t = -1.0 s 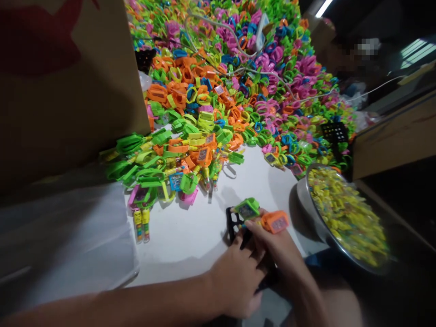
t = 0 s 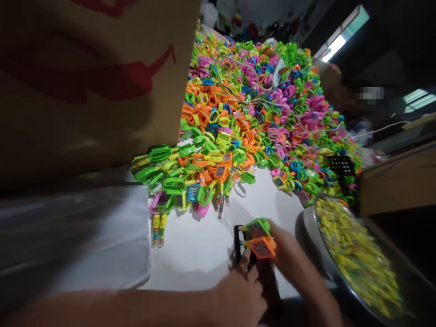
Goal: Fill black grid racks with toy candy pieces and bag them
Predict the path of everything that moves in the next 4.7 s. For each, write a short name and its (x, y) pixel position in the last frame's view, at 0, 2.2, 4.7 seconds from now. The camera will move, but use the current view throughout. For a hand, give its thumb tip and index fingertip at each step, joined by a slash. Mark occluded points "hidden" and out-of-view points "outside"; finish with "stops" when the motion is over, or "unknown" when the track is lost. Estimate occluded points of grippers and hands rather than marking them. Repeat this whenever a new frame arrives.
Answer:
black grid rack: (255, 263) (252, 249) (244, 252)
orange toy candy watch: (262, 246) (248, 229) (248, 229)
green toy candy watch: hidden (296, 276) (252, 249)
left hand: (268, 324)/(266, 292) (259, 319)/(268, 293) (261, 308)/(271, 289)
right hand: (255, 232)/(253, 230) (292, 276)/(285, 277) (257, 246)/(254, 246)

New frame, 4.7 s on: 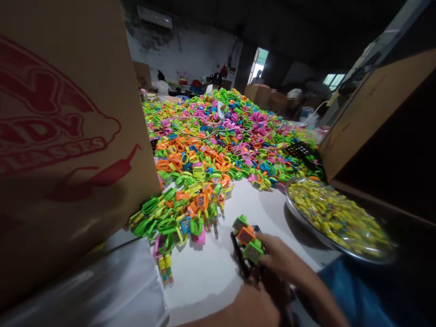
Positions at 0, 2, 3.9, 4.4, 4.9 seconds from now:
black grid rack: (252, 259) (252, 263) hidden hidden (253, 271)
green toy candy watch: (253, 251) (244, 246) stops
yellow-green toy candy watch: hidden hidden (267, 306) (273, 296) (271, 308)
left hand: (283, 305)/(286, 282) (275, 322)/(294, 316) unknown
right hand: (251, 245)/(250, 247) (249, 267)/(244, 267) (249, 298)/(246, 291) (253, 295)/(252, 291) (207, 217)/(226, 222)

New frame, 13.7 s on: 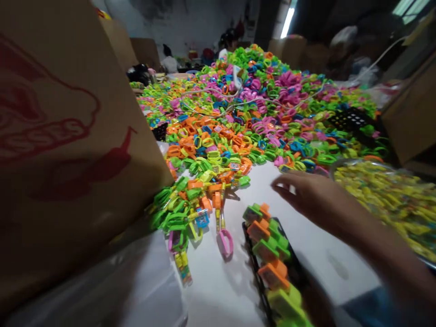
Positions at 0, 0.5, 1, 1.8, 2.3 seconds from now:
black grid rack: hidden hidden (279, 272) (258, 251) (268, 248)
orange toy candy watch: (216, 192) (207, 195) (294, 233) (281, 266) (274, 260)
right hand: (272, 195)/(267, 197) (216, 211)/(218, 216) (309, 234)/(303, 237) (280, 273)/(282, 276) (281, 274)/(270, 274)

